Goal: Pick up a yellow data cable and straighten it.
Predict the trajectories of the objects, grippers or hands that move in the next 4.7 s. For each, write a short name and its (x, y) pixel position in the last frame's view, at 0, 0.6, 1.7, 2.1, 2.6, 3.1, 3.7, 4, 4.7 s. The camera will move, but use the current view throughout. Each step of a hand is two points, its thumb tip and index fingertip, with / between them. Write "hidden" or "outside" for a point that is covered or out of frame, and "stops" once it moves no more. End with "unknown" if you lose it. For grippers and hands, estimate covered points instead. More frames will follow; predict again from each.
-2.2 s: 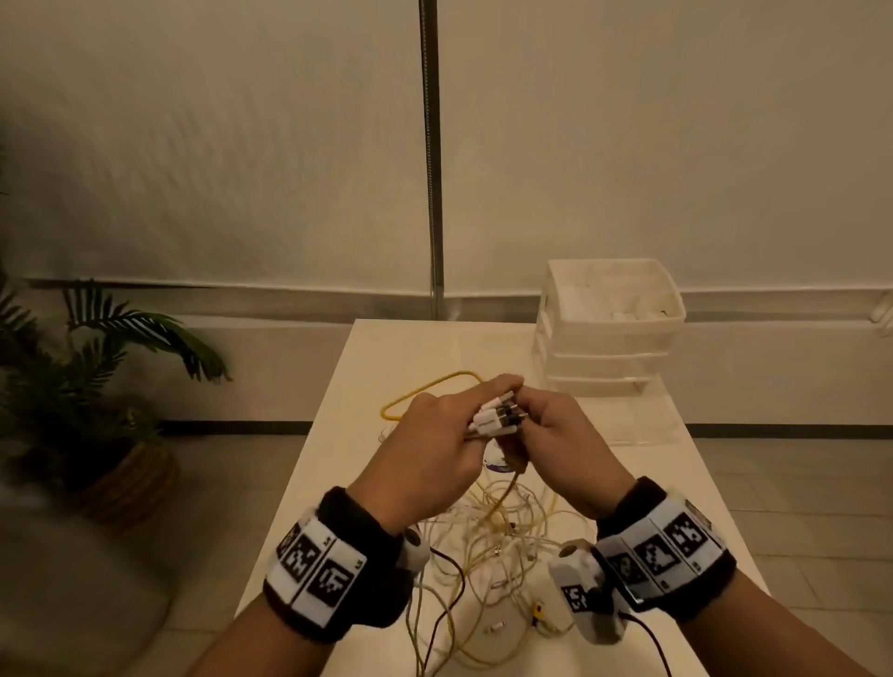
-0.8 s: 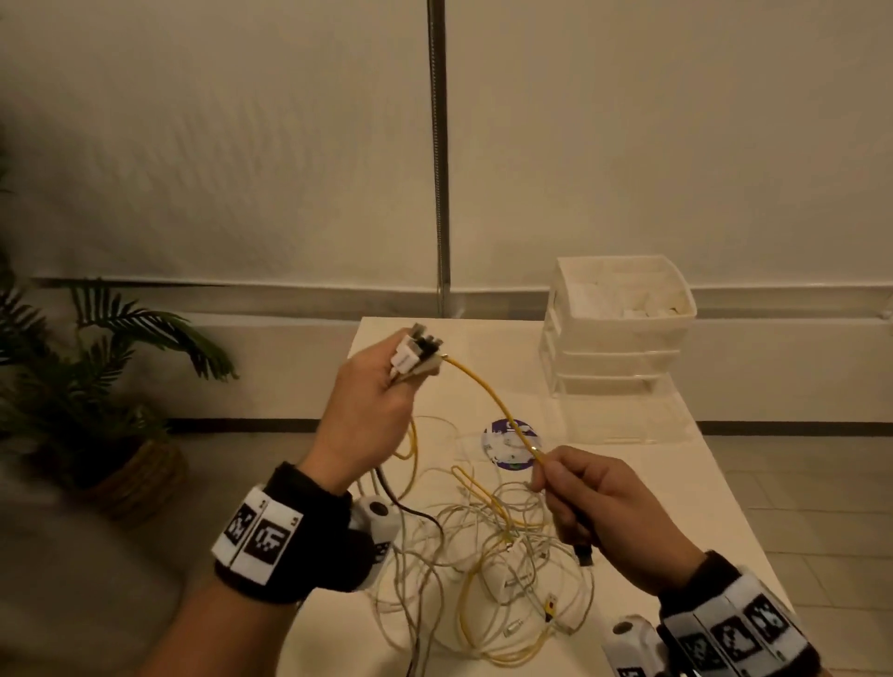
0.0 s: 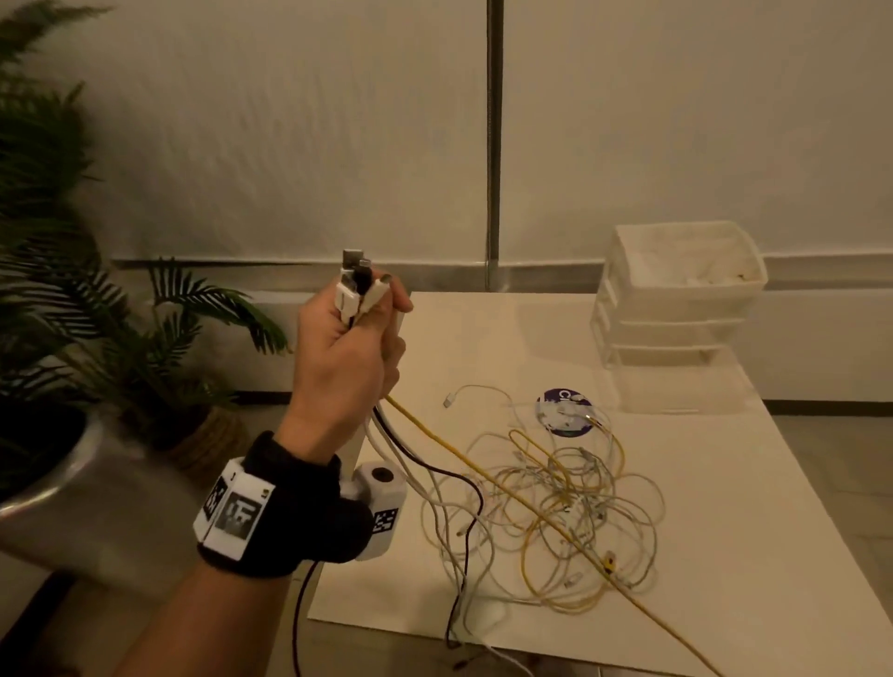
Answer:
bundle of cables: hidden hidden (478, 380) (531, 348) (501, 318) (325, 249) (574, 351) (404, 263) (567, 329)
yellow data cable: (529, 551) (529, 551) (612, 496) (579, 384) (548, 388) (499, 381) (618, 441) (528, 334) (516, 302)

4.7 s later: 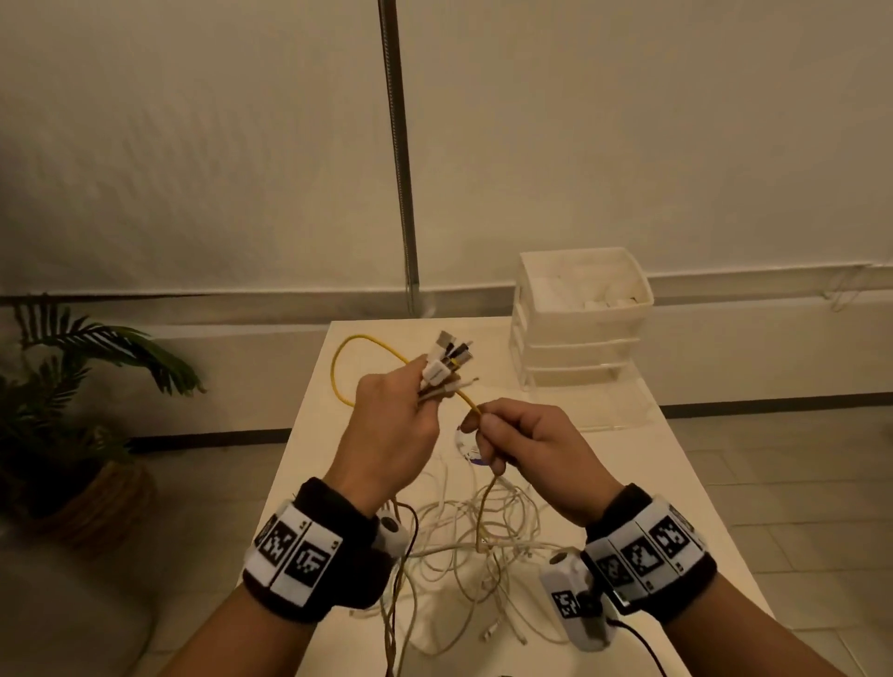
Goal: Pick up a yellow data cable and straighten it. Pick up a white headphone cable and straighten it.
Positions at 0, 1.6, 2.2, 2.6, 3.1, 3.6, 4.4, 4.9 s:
bundle of cables: (441, 370) (384, 432) hidden hidden hidden (181, 427) (232, 378) (241, 380)
yellow data cable: (384, 346) (484, 518) hidden hidden hidden (226, 602) (272, 464) (276, 499)
white headphone cable: hidden (429, 451) (429, 451) (429, 451) (429, 451) (429, 451) (377, 430) (417, 397)
left hand: (437, 383)/(454, 389) (375, 433)/(377, 447) unknown
right hand: (487, 418)/(465, 432) (557, 578)/(548, 620) unknown

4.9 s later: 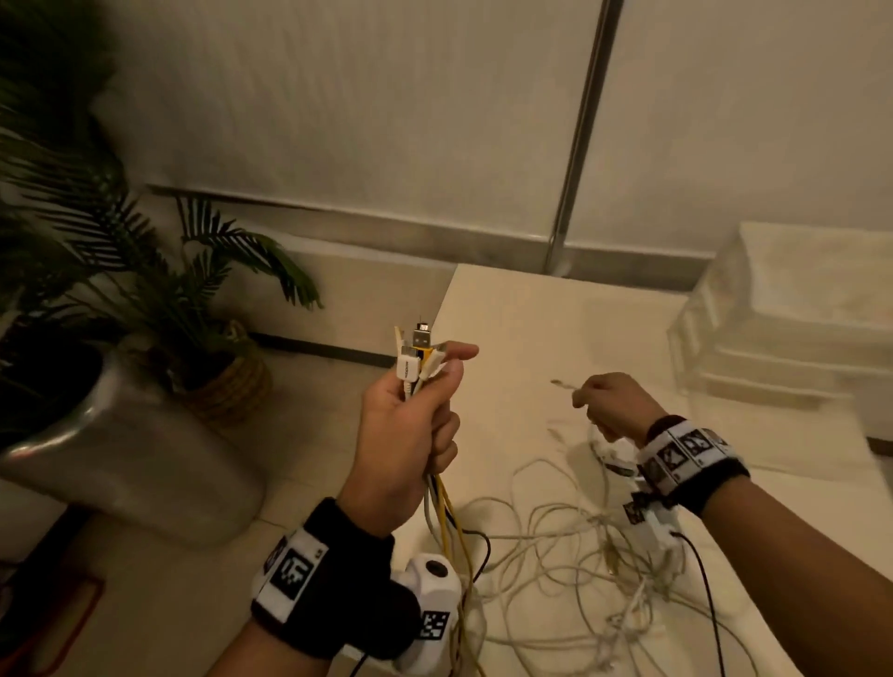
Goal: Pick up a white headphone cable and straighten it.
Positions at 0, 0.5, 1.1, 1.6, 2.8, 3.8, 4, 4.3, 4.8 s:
bundle of cables: (417, 364) (525, 478) (621, 590) hidden (779, 431) (749, 446) (757, 426) (703, 344) (604, 318)
white headphone cable: (575, 391) (616, 540) outside outside outside (631, 312) (617, 342) (586, 293) (647, 356)
left hand: (454, 367)/(478, 358) (580, 492)/(649, 480) (693, 570)/outside unknown
right hand: (577, 395)/(578, 409) (619, 573)/(576, 564) outside (666, 654)/outside outside (754, 494)/(724, 520) (824, 493)/(783, 490) (780, 480)/(771, 506) (747, 484)/(747, 490)

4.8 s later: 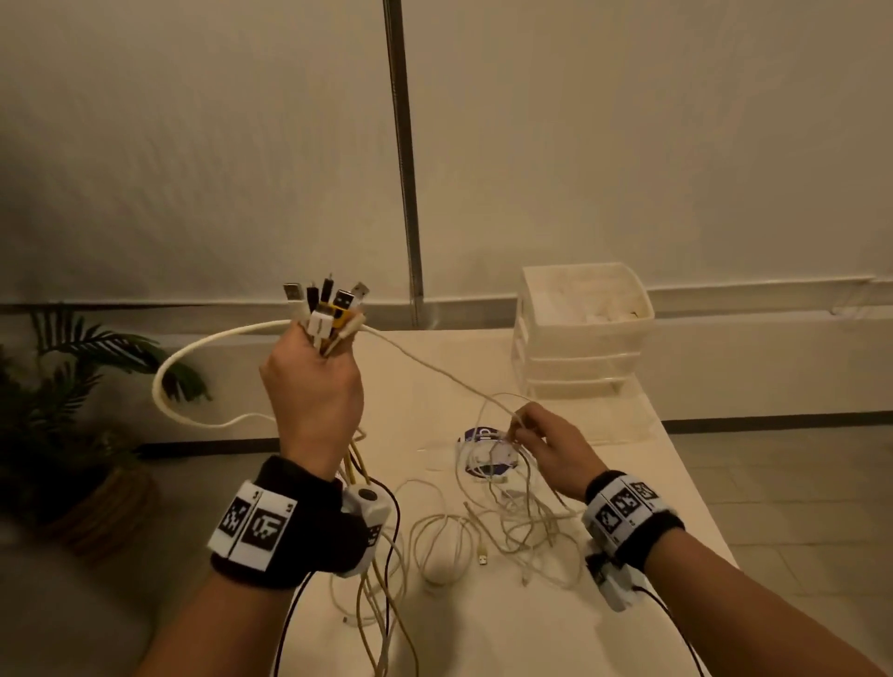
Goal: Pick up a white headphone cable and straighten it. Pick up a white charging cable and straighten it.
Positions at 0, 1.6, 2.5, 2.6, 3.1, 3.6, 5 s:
bundle of cables: (328, 320) hidden (66, 374) (68, 388) (85, 545) outside (371, 421)
white charging cable: hidden hidden (352, 608) (352, 608) (352, 608) (306, 582) (368, 492)

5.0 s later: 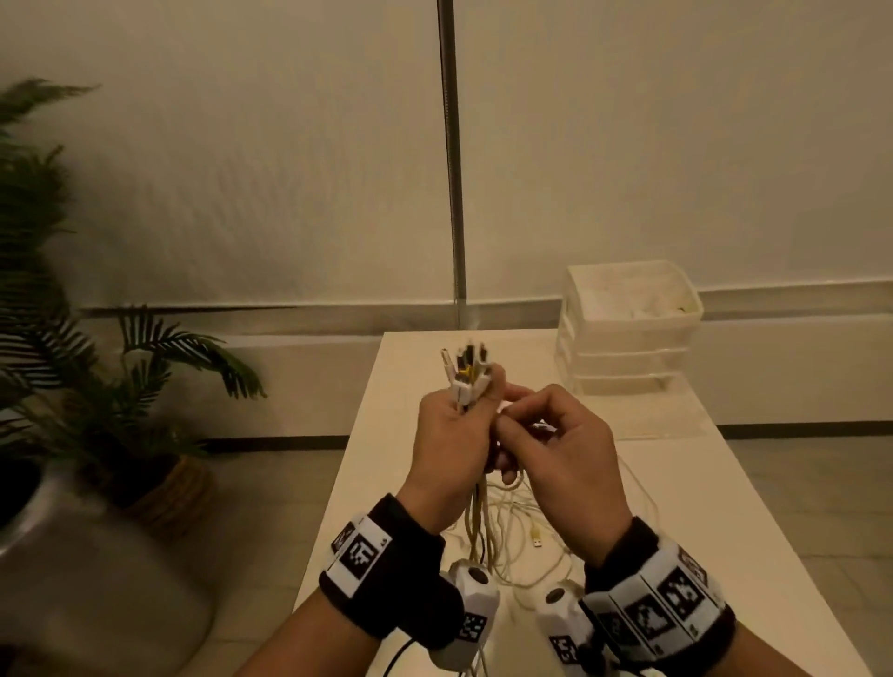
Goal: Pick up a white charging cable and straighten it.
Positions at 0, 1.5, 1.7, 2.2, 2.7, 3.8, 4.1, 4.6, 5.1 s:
bundle of cables: (467, 382) (399, 290) (392, 309) (506, 350) (432, 322) (538, 388) (521, 379) (429, 324) (408, 330)
white charging cable: (500, 416) (492, 343) (499, 318) (538, 368) (509, 353) (610, 448) (607, 452) (534, 346) (446, 532)
left hand: (500, 368)/(528, 401) (420, 290)/(427, 293) (417, 303)/(421, 297) (507, 355)/(506, 371) (458, 316)/(453, 319) (550, 398)/(560, 395) (527, 391)/(529, 406) (441, 325)/(453, 340) (428, 328)/(440, 346)
right hand: (495, 421)/(509, 427) (532, 399)/(532, 418) (534, 381)/(530, 402) (534, 382)/(523, 398) (537, 402)/(535, 427) (565, 401)/(551, 420) (557, 397)/(551, 418) (568, 426)/(567, 448) unknown

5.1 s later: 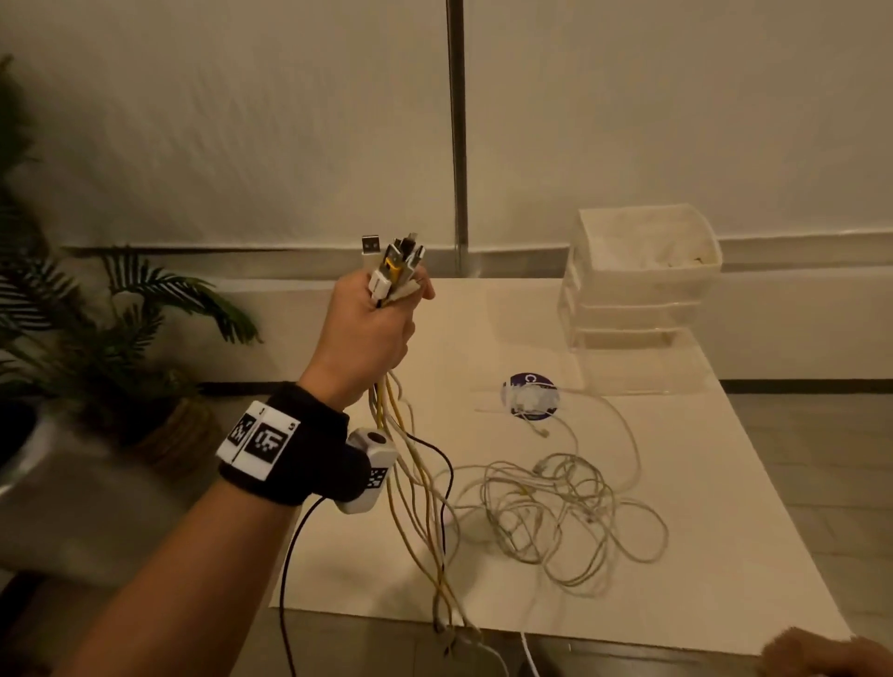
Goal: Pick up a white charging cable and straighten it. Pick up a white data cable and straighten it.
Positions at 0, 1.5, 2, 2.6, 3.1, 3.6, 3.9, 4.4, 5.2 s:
bundle of cables: (392, 276) (349, 391) (391, 349) (405, 319) (381, 323) (429, 328) (407, 330) (384, 312) (339, 277)
white data cable: (628, 433) (628, 433) (628, 433) (567, 401) (655, 371) (461, 376) (459, 381) (482, 413) (495, 323)
left hand: (415, 274)/(429, 295) (397, 387)/(414, 400) (425, 335)/(452, 332) (436, 306)/(461, 316) (411, 304)/(454, 315) (459, 315)/(509, 317) (433, 305)/(489, 339) (417, 310)/(438, 335) (366, 267)/(386, 271)

